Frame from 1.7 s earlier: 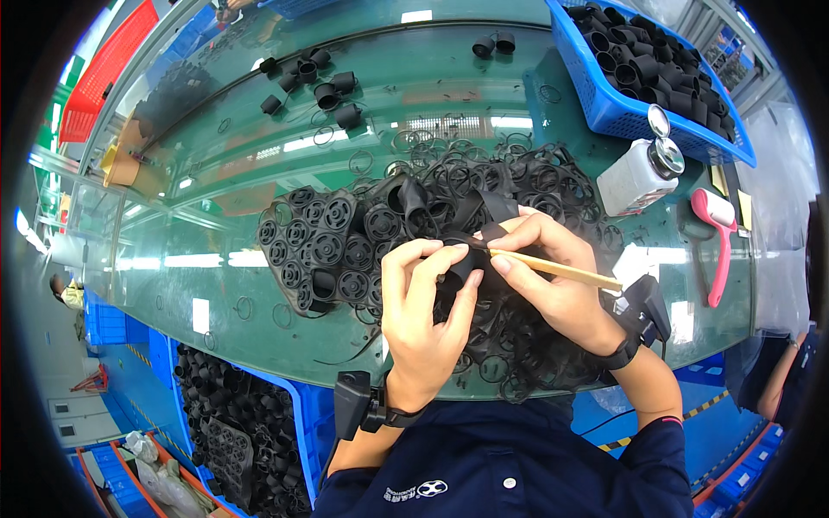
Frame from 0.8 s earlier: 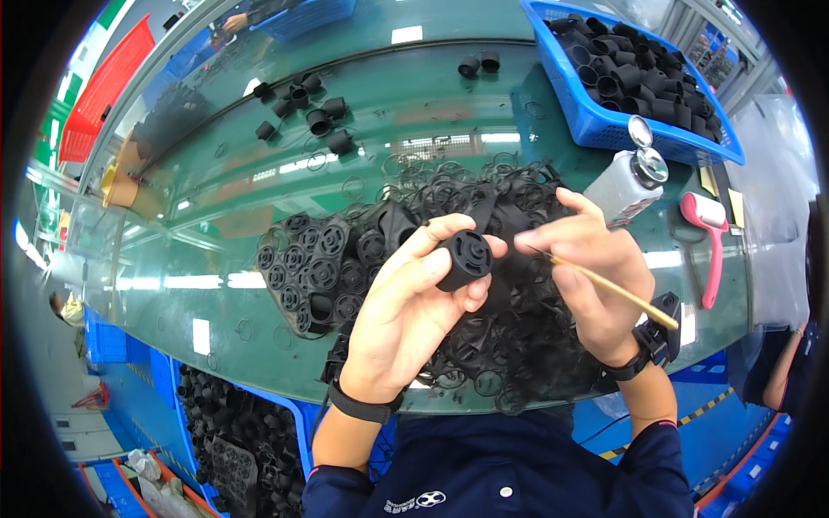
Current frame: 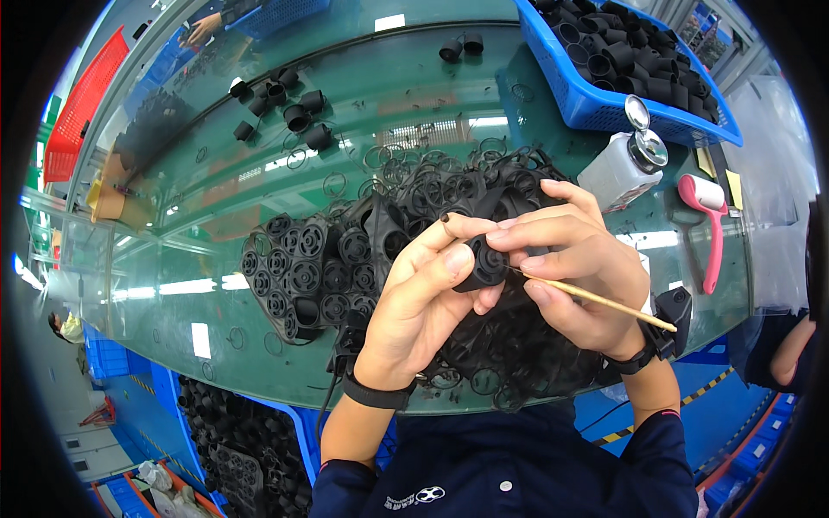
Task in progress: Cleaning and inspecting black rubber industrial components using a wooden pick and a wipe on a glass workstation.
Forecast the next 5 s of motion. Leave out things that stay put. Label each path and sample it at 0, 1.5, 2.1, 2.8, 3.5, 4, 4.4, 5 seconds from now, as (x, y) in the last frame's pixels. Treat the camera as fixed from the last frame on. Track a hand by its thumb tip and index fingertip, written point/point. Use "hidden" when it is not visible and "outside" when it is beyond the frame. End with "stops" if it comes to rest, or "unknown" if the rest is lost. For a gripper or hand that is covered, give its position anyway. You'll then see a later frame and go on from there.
wooden pick: (598, 300) (602, 268) (617, 242) (585, 328) (605, 267) (594, 282) (591, 285) (612, 268)
left hand: (457, 252)/(492, 226) (483, 260)/(491, 237) (483, 258)/(487, 225) (496, 270)/(490, 229) (468, 265)/(473, 246) (494, 282)/(482, 236) (500, 289)/(485, 235) (447, 253)/(481, 226)
right hand: (522, 286)/(529, 273) (526, 278)/(535, 270) (556, 233)/(555, 230) (522, 266)/(525, 260) (530, 264)/(535, 252) (520, 275)/(527, 265) (520, 278)/(525, 271) (541, 259)/(545, 251)

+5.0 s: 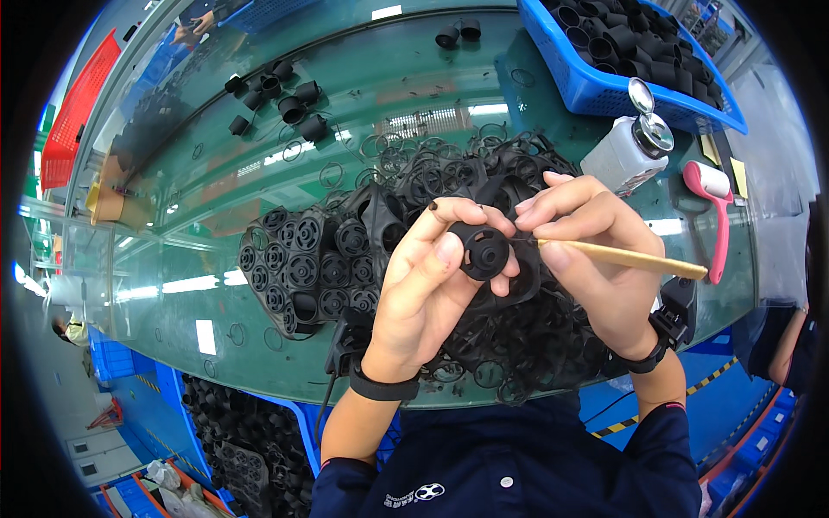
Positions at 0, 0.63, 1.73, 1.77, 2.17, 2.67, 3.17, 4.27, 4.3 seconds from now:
wooden pick: (619, 256) (601, 276) (623, 311) (617, 315) (591, 318) stops
black rubber cup: (479, 251) (477, 253) (483, 256) (488, 259) (490, 256) (489, 257) (492, 262) (521, 279) (520, 276)
white wipe: (640, 259) (640, 259) (640, 259) (640, 259) (640, 259) (707, 237) (679, 209) (536, 318) (536, 318)
left hand: (445, 243)/(481, 213) (452, 243)/(481, 217) (454, 230)/(483, 225) (457, 234)/(487, 228) (464, 230)/(489, 224) (469, 232)/(490, 227) (470, 234)/(491, 229) (493, 257)/(528, 233) (491, 253)/(526, 231)
right hand: (544, 247)/(548, 239) (527, 271)/(534, 258) (597, 302)/(591, 282) (597, 308)/(590, 288) (628, 261)/(641, 250) (731, 185)/(727, 187) (654, 139)/(653, 131) (536, 299)/(534, 286) (538, 294)/(537, 281)

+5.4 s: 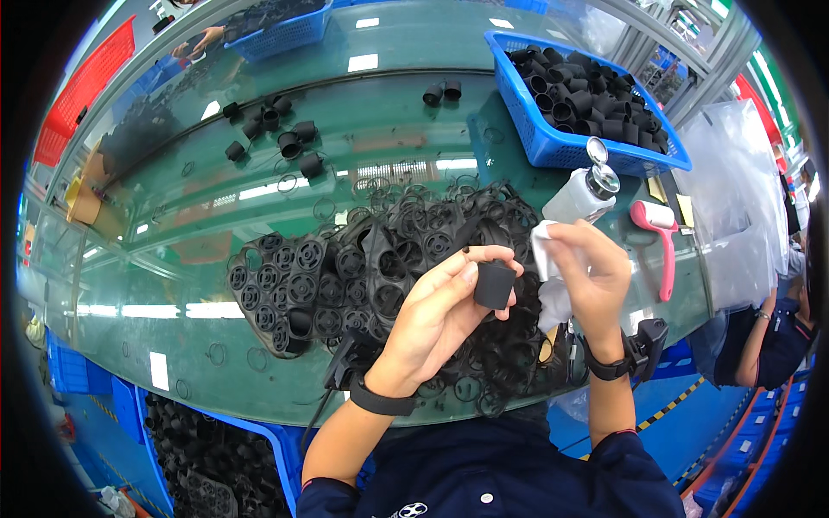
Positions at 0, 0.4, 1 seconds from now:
black rubber cup: (494, 285) (480, 286) (527, 334)
white wipe: (549, 275) (569, 292) (633, 310)
left hand: (472, 265)/(509, 255) (458, 268)/(480, 259) (504, 314)/(510, 295)
right hand: (544, 259)/(540, 244) (574, 267)/(575, 254) (527, 360)/(539, 301)

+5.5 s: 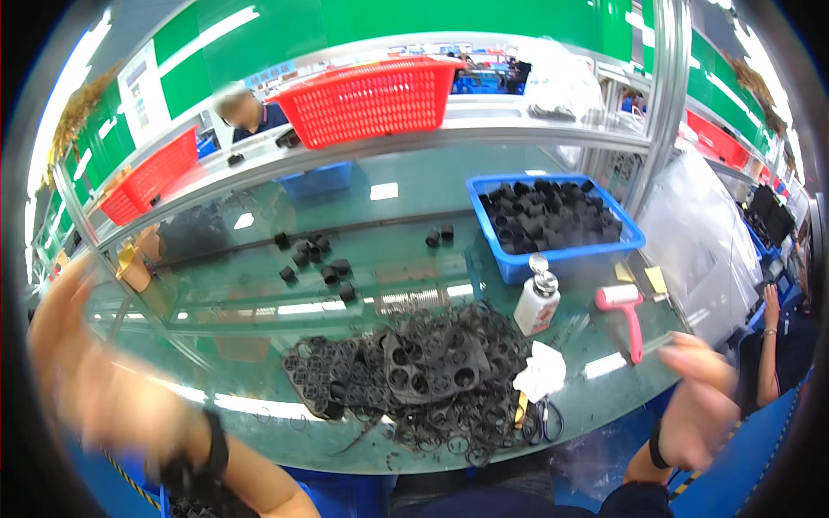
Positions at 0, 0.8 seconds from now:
right hand: (681, 471)/(709, 404) (758, 413)/(713, 457)

